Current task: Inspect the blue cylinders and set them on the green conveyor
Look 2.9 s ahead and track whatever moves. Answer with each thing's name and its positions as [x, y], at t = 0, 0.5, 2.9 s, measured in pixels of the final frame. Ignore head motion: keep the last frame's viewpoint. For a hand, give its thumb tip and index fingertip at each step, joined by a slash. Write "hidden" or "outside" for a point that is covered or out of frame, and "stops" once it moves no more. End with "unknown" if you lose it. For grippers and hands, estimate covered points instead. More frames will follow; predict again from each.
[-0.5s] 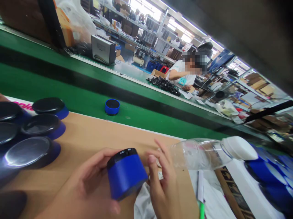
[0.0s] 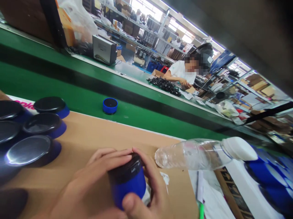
blue cylinder with black base: [127, 181] [124, 180] [131, 176]
right hand: [129, 200]/[135, 151] [137, 169]/[131, 149] [144, 154]/[123, 151]

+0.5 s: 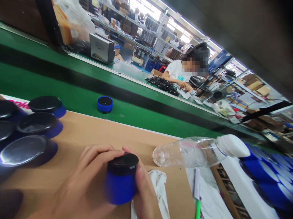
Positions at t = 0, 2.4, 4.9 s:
blue cylinder with black base: [122, 179] [129, 175] [128, 173]
left hand: [117, 180]/[125, 159] [116, 200]/[120, 153] [104, 194]/[106, 133]
right hand: [135, 167]/[129, 148] [142, 153]/[121, 151] [143, 155]/[123, 144]

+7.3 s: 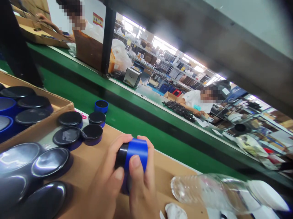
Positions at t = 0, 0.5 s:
blue cylinder with black base: [132, 156] [153, 130]
left hand: [122, 159]/[129, 139] [125, 151]/[129, 138]
right hand: [133, 153]/[136, 141] [148, 124]/[153, 120]

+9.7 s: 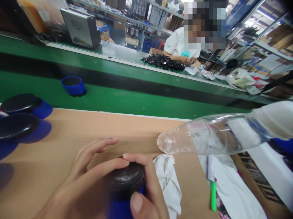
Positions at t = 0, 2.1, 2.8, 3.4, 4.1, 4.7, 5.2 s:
blue cylinder with black base: [125, 191] [120, 195] [118, 195] [121, 192] [133, 176] [130, 167] [130, 198]
left hand: [114, 185]/[124, 165] [114, 164]/[121, 146] [113, 209]/[124, 169] [112, 188]/[128, 163] [111, 169]/[123, 147] [125, 174]/[128, 142] [114, 193]/[130, 172]
right hand: [136, 187]/[124, 159] [128, 191]/[123, 162] [128, 186]/[114, 164] [128, 184]/[121, 162] [147, 167]/[136, 154] [135, 165]/[134, 145] [150, 183]/[120, 151]

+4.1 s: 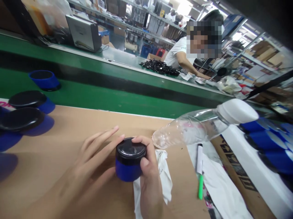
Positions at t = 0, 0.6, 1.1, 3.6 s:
blue cylinder with black base: [130, 159] [127, 155] [126, 177] [122, 176]
left hand: [109, 160]/[121, 139] [122, 164]/[125, 135] [113, 176]/[127, 157] unknown
right hand: [141, 152]/[132, 143] [131, 154]/[131, 137] [144, 164]/[119, 140] [122, 171]/[126, 136]

